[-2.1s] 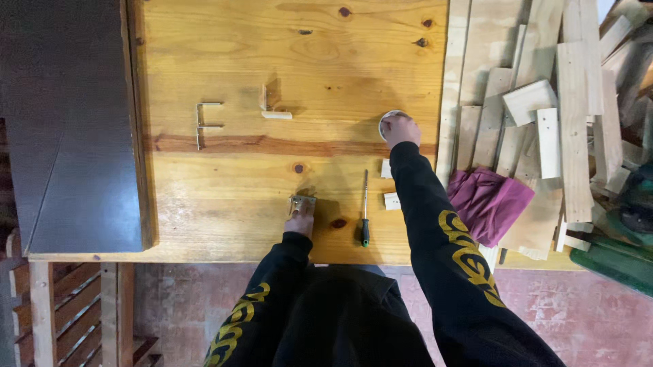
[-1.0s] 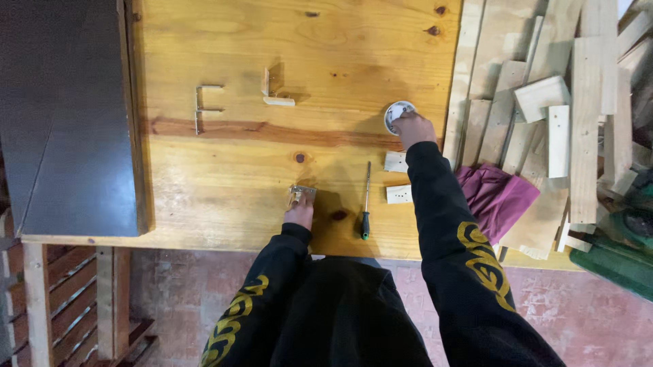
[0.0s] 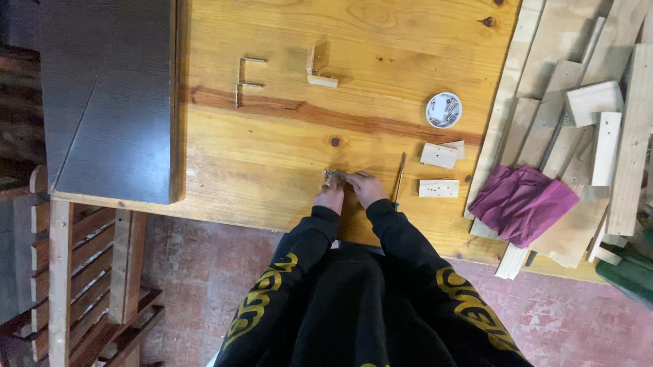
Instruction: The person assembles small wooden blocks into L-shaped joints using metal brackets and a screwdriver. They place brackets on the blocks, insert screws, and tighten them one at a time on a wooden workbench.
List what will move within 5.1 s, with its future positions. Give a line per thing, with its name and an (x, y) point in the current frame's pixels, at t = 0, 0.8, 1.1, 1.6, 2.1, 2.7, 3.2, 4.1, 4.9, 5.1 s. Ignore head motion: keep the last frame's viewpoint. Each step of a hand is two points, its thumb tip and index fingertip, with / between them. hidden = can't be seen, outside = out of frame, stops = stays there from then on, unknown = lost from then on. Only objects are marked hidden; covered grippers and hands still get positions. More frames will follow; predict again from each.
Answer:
screwdriver with black and green handle: (399, 181) (399, 181) (399, 181) (399, 181) (399, 181) (375, 206) (369, 202) (360, 192) (346, 179) (346, 179)
left hand: (337, 191)/(338, 191) (339, 198)/(340, 173) (350, 184)/(343, 177) (347, 175)/(344, 168) stops
right hand: (350, 178)/(343, 176) (343, 173)/(349, 172) (343, 173)/(349, 170) (341, 174)/(347, 173) (381, 207)/(408, 203) (384, 219)/(388, 209) (376, 214)/(378, 202) (362, 204)/(358, 195) (351, 192)/(358, 188) (357, 187)/(357, 192)

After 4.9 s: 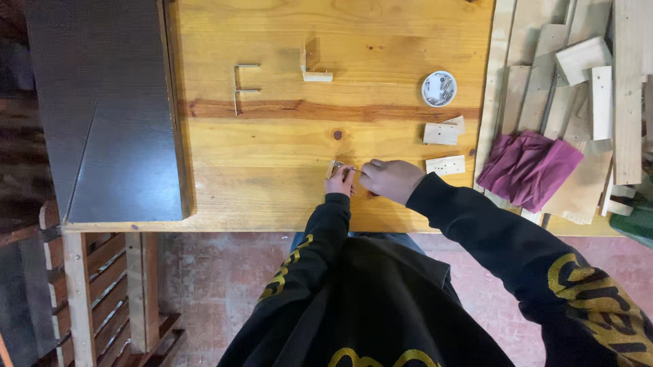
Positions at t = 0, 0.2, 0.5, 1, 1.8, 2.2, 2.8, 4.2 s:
right hand: (366, 183)/(372, 178) (370, 177)/(372, 182) (378, 165)/(374, 170) (370, 186)/(372, 174) (375, 184)/(381, 180) (368, 179)/(372, 183) (380, 175)/(381, 175) (380, 173)/(379, 177)

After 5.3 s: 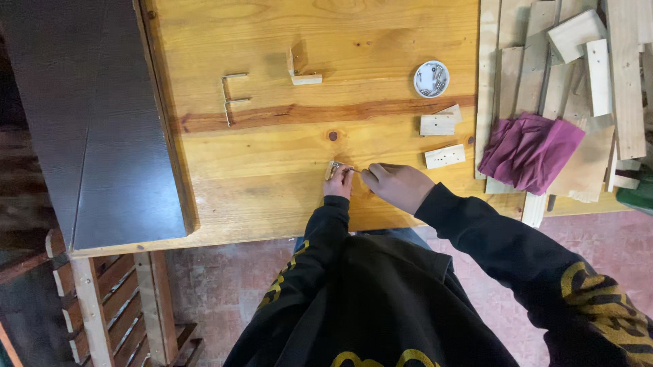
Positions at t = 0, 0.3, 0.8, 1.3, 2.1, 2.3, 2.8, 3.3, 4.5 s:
screwdriver with black and green handle: (362, 172) (361, 172) (359, 179) (363, 186) (366, 184) (361, 178) stops
right hand: (371, 187)/(373, 179) (371, 186)/(376, 174) (372, 182)/(373, 189) (367, 190)/(365, 190) (368, 186)/(370, 191) (371, 181)/(371, 185) (377, 180)/(373, 187) (373, 190)/(365, 183) (376, 184)/(373, 191)

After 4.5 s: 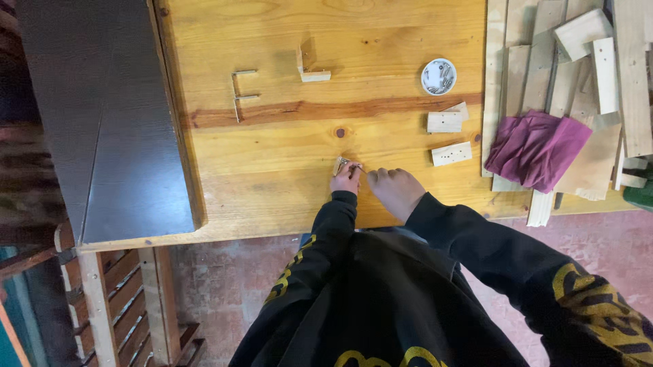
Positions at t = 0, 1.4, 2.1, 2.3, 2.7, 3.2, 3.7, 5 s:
screwdriver with black and green handle: (367, 173) (370, 172) (365, 172) (371, 172) (371, 183) (420, 177) (419, 174) (416, 166)
left hand: (365, 166)/(361, 167) (363, 166)/(361, 166) (362, 168)/(360, 165) (361, 168)/(360, 166) (363, 166)/(360, 165) (365, 180)/(356, 165) (359, 191)/(353, 171) (354, 187)/(352, 175)
right hand: (384, 180)/(381, 186) (384, 186)/(381, 178) (374, 180)/(376, 177) (390, 183)/(381, 169) (381, 192)/(379, 193) (424, 196)/(435, 199) (417, 198)/(427, 193) (444, 89)/(443, 93)

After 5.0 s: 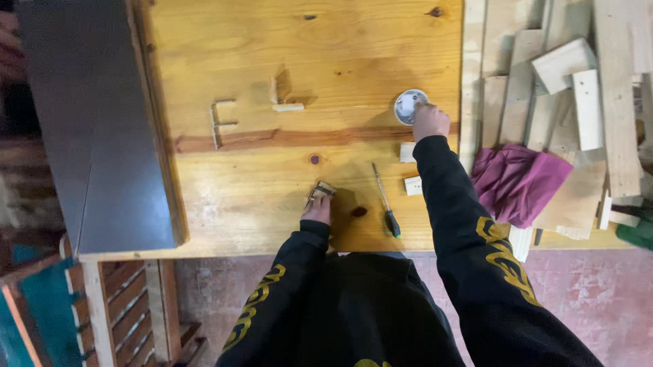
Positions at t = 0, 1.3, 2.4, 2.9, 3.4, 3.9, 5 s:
small screw: hidden (354, 166) (331, 185) stops
left hand: (329, 208)/(327, 197) (336, 221)/(335, 202) (335, 216)/(333, 199) (340, 219)/(332, 196) (337, 214)/(335, 197) (336, 189)/(327, 181) (335, 183)/(329, 179)
right hand: (419, 113)/(418, 116) (354, 163)/(351, 165) (332, 184)/(328, 180) (332, 183)/(330, 180) (328, 184)/(331, 182) (328, 187)/(333, 184) (382, 218)/(390, 207)

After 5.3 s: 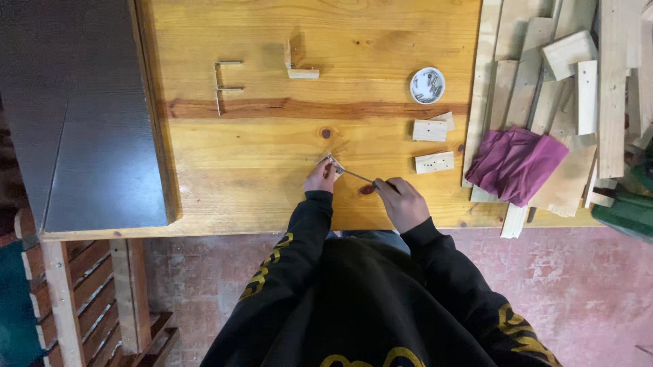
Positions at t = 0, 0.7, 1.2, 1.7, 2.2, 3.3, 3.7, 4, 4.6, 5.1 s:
screwdriver with black and green handle: (373, 182) (353, 178) (335, 173) (338, 171) (328, 170) (316, 182) (316, 184) (324, 183) (328, 187) (331, 177)
right hand: (379, 188)/(377, 182) (375, 182)/(371, 179) (356, 176)/(356, 174) (361, 176)/(363, 172) (343, 193)/(347, 169) (342, 183)/(335, 178) (337, 176)/(337, 184) (352, 173)/(346, 172) (351, 173)/(350, 178) (357, 190)/(349, 176)

